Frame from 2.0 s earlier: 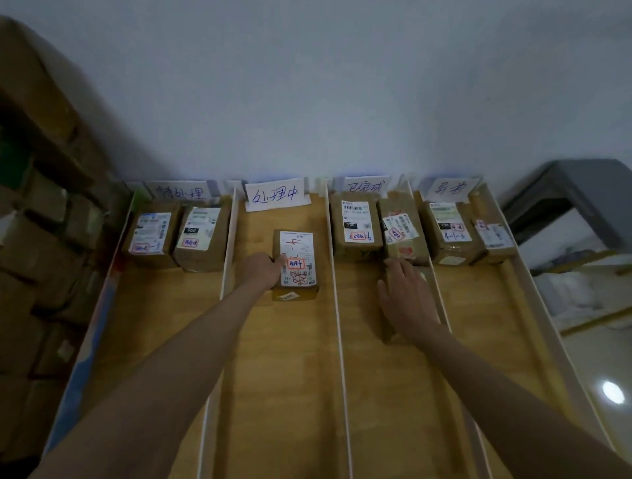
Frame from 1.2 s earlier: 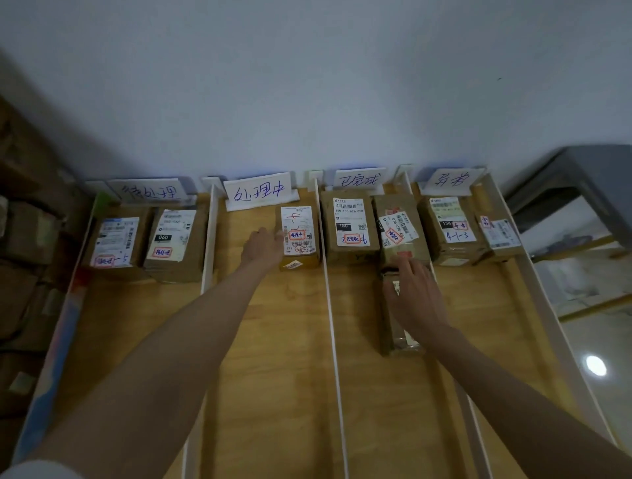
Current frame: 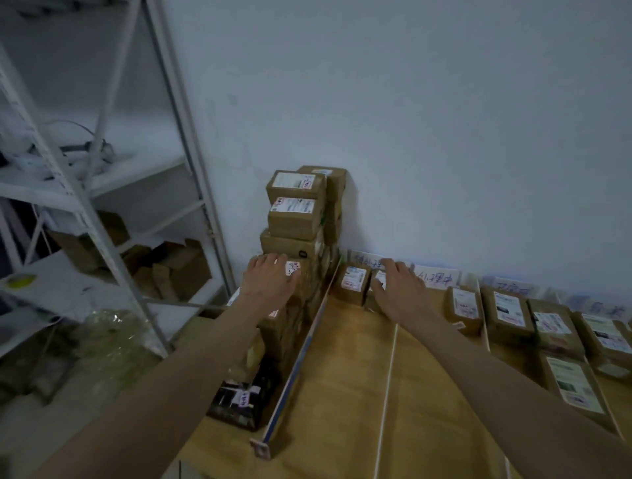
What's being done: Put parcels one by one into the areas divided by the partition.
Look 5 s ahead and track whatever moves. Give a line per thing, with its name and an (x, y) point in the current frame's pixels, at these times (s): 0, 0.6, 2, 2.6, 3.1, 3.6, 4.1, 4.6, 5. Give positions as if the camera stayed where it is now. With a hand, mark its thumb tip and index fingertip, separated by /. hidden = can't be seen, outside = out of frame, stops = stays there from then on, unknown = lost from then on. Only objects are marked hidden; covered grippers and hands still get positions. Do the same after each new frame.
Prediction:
tall brown parcel with pale label marked 5: (296, 185) (296, 185) (298, 150) (370, 207) (421, 315) (522, 375) (548, 375) (527, 360) (518, 355)
left hand: (297, 269)/(285, 258) (259, 199)/(250, 194) (273, 141)/(271, 140) (351, 178)/(351, 179) (386, 273)/(382, 264) (460, 335)/(445, 324) (487, 344)/(468, 328) (477, 336)/(461, 325) (467, 340)/(453, 330)
right hand: (375, 277)/(382, 265) (311, 205)/(322, 200) (311, 145)/(334, 137) (385, 209)/(391, 217) (437, 319)/(444, 331) (553, 382)/(557, 397) (577, 378)/(581, 396) (545, 361)/(549, 380) (535, 365)/(539, 380)

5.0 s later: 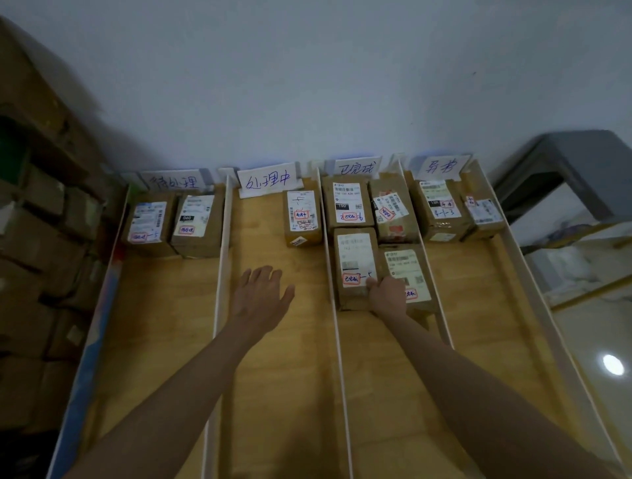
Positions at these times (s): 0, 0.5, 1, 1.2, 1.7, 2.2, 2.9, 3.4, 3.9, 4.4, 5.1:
brown parcel with barcode label and red stamp: outside outside outside outside outside outside outside outside (29, 290) (132, 299) (245, 301)
left hand: (291, 284)/(279, 268) (278, 274)/(262, 255) (96, 393)/(72, 351) outside outside outside outside outside outside (89, 292)/(72, 310) (234, 290)/(214, 319)
right hand: (370, 277)/(376, 289) (376, 256)/(393, 239) (235, 347)/(254, 293) (134, 393)/(164, 325) outside outside outside outside outside/(45, 243) (207, 312)/(237, 290) (341, 290)/(351, 264)

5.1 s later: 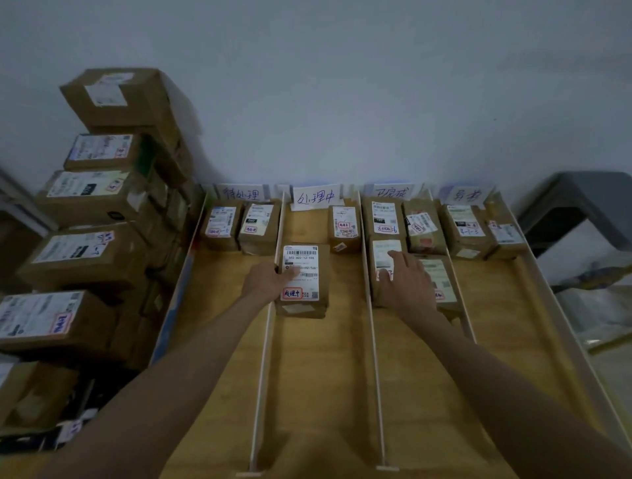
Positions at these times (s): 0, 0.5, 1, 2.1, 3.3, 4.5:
brown parcel with barcode label and red stamp: (303, 278) (301, 232) (307, 228) stops
brown parcel with blue writing in red frame: (51, 321) (51, 321) (51, 321) (51, 321) (51, 321) (6, 309)
left hand: (299, 265)/(282, 286) (298, 221)/(286, 236) (304, 220)/(295, 231) (268, 243)/(256, 225) outside outside
right hand: (383, 270)/(392, 252) (371, 238)/(375, 225) (370, 237)/(372, 224) (336, 228)/(345, 205) (66, 310)/(92, 284) (14, 301)/(52, 293)

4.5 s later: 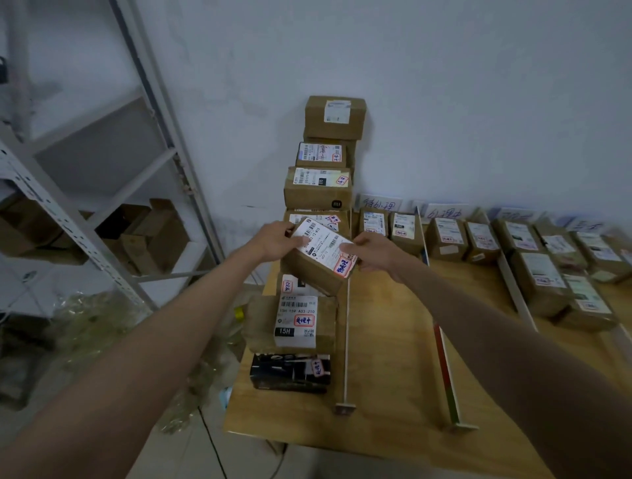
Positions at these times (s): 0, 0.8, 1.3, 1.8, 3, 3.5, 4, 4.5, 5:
brown parcel with blue writing in red frame: (322, 254) (412, 272) (438, 286) (418, 264) (417, 270) stops
brown parcel with wraparound 15H label: (292, 322) (292, 322) (292, 322) (292, 322) (292, 322) (292, 322) (292, 322) (295, 306) (360, 300)
left hand: (309, 237)/(300, 231) (380, 241)/(366, 234) (394, 267)/(379, 256) (388, 261)/(374, 255) (404, 251)/(389, 236) (307, 273)/(295, 262) (269, 300)/(258, 296) (276, 271)/(268, 256) (325, 264)/(317, 252)
right hand: (342, 247)/(349, 247) (430, 269)/(431, 281) (455, 283)/(455, 299) (426, 262)/(425, 273) (447, 254)/(451, 244) (371, 283)/(376, 271) (315, 293)/(321, 291) (315, 300)/(320, 296) (386, 298)/(391, 312)

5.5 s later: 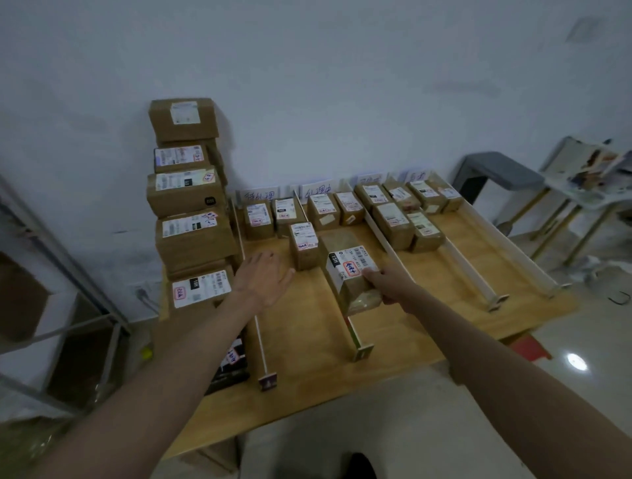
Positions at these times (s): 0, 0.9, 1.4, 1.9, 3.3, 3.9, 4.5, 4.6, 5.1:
brown parcel with wraparound 15H label: (352, 274) (373, 226) (341, 228) (331, 237) hidden (333, 237) stops
left hand: (293, 268)/(278, 259) (324, 225)/(309, 219) (306, 219)/(296, 215) (298, 226)/(286, 220) (263, 241)/(244, 241) (169, 240)/(148, 232) (163, 226)/(149, 228) (166, 227)/(153, 231) (168, 220)/(159, 228)
right hand: (363, 270)/(368, 283) (380, 224)/(381, 236) (347, 232)/(349, 241) (337, 241)/(343, 249) (327, 211)/(327, 199) (240, 217)/(248, 210) (215, 212)/(227, 217) (214, 211)/(226, 220) (216, 217)/(224, 219)

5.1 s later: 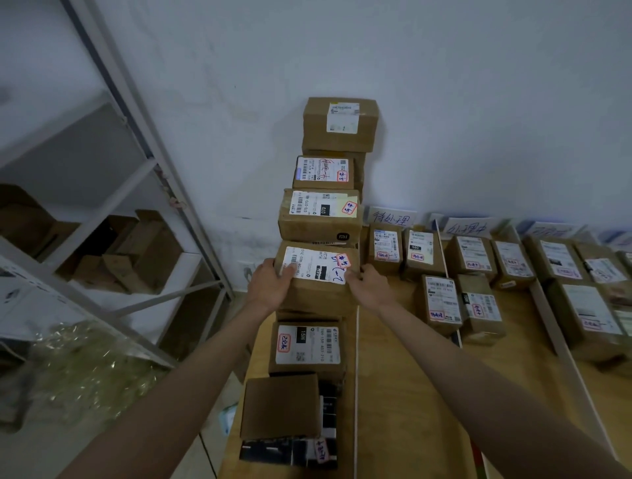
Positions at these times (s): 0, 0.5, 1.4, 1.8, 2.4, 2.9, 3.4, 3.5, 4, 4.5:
large brown parcel marked 2-2: (317, 277) (316, 306) (631, 432) outside outside outside outside outside outside outside
left hand: (295, 261)/(282, 260) (299, 272)/(295, 260) (528, 374)/(504, 337) outside outside outside outside outside outside outside
right hand: (348, 270)/(355, 269) (346, 293)/(345, 299) outside outside outside outside outside outside outside outside

